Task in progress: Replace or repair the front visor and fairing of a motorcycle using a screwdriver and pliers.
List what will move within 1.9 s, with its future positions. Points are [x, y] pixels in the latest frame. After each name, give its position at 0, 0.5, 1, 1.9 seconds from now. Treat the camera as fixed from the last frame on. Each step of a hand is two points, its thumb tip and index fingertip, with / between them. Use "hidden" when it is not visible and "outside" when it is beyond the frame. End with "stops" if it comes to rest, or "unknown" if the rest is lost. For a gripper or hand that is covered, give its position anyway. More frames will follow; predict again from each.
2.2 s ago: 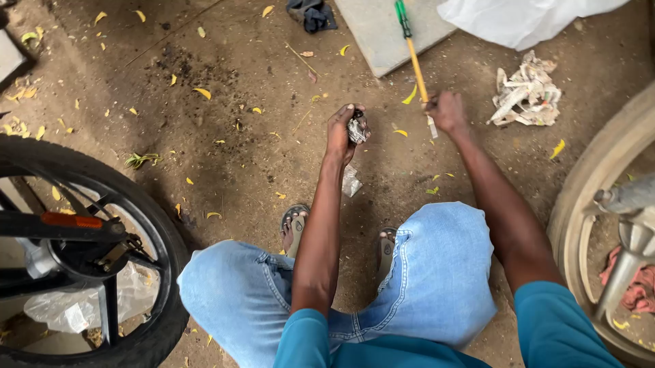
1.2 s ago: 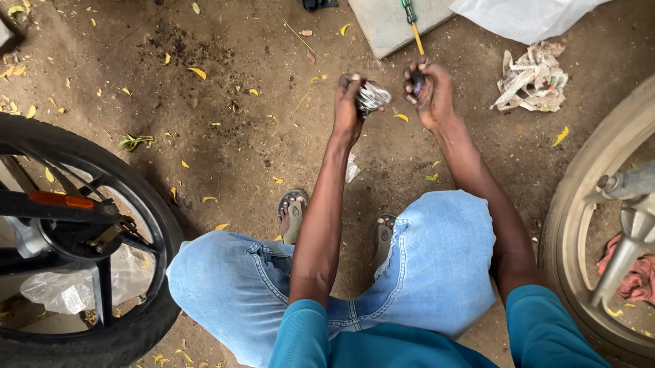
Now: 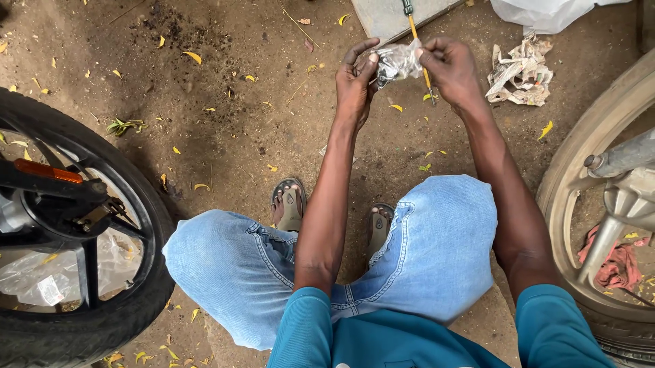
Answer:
small clear plastic bag of screws: [396, 63] [394, 53] [414, 45] outside
left hand: [377, 56]/[376, 40] [371, 57]/[370, 44] [397, 11]/[414, 15] outside
right hand: [418, 54]/[418, 62] [410, 39]/[416, 35] [431, 36]/[438, 26] unknown

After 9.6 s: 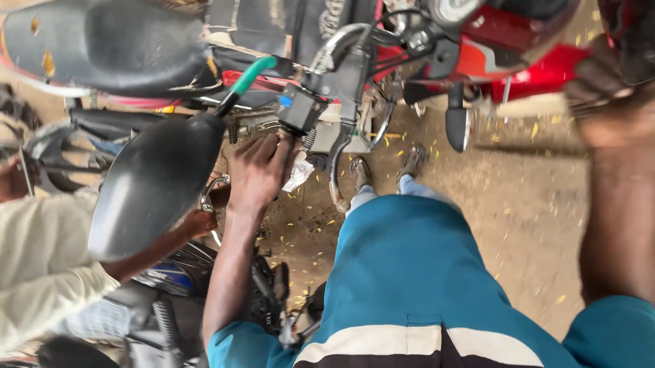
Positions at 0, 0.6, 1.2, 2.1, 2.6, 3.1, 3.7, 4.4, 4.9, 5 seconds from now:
small clear plastic bag of screws: hidden hidden [305, 13] hidden hidden hidden hidden hidden outside outside
dark tinted motorcycle visor: [629, 36] outside outside hidden hidden outside outside outside outside outside
left hand: [297, 143]/[285, 143] [294, 150]/[292, 143] [290, 17]/[286, 7] [270, 103]/[259, 103] [172, 66]/[165, 84] [279, 167]/[280, 165] [615, 241]/[590, 247] [650, 140]/[634, 151] outside outside

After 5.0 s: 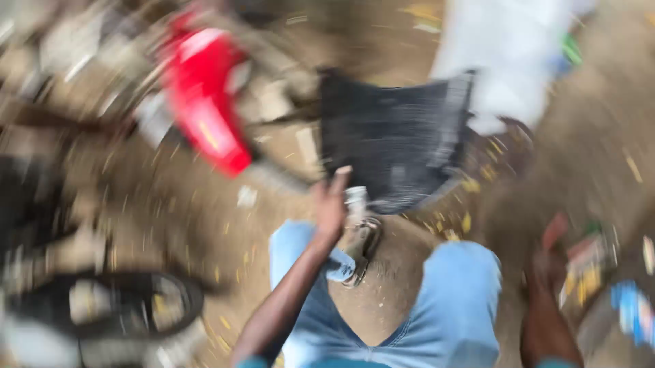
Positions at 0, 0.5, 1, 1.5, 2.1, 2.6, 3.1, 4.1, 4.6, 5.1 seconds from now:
small clear plastic bag of screws: [355, 202] [285, 217] [218, 360] outside outside outside outside outside outside outside
dark tinted motorcycle visor: [394, 141] [238, 156] outside outside outside outside outside outside outside outside
red-handled pliers: [558, 240] [440, 219] [279, 190] [44, 148] outside outside hidden hidden hidden hidden
left hand: [340, 185]/[339, 186] [250, 195]/[270, 197] [185, 358]/[209, 352] outside outside outside outside outside outside outside
right hand: [450, 187]/[450, 188] [422, 231]/[425, 235] unknown

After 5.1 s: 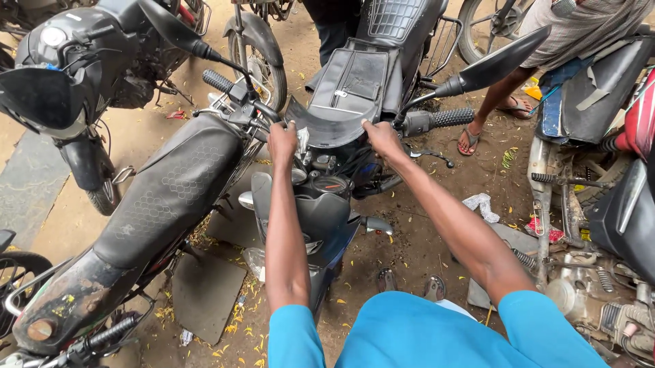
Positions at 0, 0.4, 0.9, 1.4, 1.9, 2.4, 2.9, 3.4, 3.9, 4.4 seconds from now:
small clear plastic bag of screws: [302, 140] [300, 140] [281, 134] [418, 158] [560, 304] [527, 335] [505, 322] [502, 321] stops
dark tinted motorcycle visor: [330, 127] [332, 127] [470, 150] stops
small purple and black fasteners: hidden hidden hidden [539, 194] outside outside outside outside outside [652, 220]
left hand: [293, 122]/[284, 125] [295, 117]/[284, 126] [270, 104]/[268, 113] [390, 115]/[436, 129] [554, 266]/[575, 297] [525, 298]/[545, 327] [503, 288]/[523, 315] [498, 286]/[517, 311] stops
right hand: [363, 122]/[372, 142] [365, 126]/[369, 147] [400, 144]/[394, 146] [556, 188]/[530, 185] outside outside outside outside outside outside

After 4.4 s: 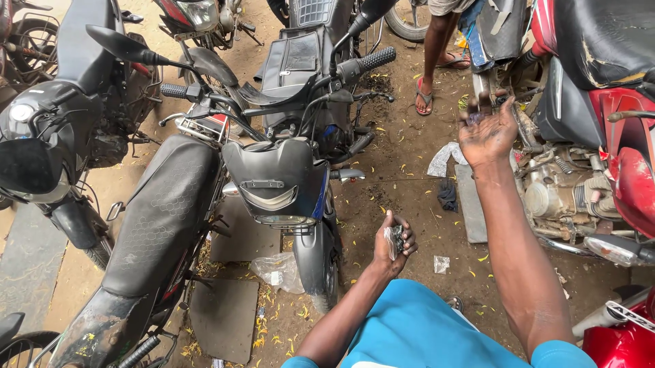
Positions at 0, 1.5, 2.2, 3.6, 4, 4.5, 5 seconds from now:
small clear plastic bag of screws: [394, 240] [510, 157] [514, 141] [500, 137] [483, 142] [521, 171] [555, 199]
small purple and black fasteners: [473, 119] hidden hidden hidden [554, 158] [547, 216] [599, 264]
left hand: [387, 212]/[403, 227] [481, 183]/[474, 150] [478, 166]/[475, 147] [480, 158]/[477, 142] [470, 160]/[468, 141] [506, 186]/[510, 171] [537, 201]/[539, 195]
right hand: [514, 96]/[500, 93] [544, 155]/[548, 154] [550, 135]/[556, 138] [564, 122]/[551, 130] [582, 146]/[574, 134] [573, 191]/[564, 183] [576, 233]/[574, 225]

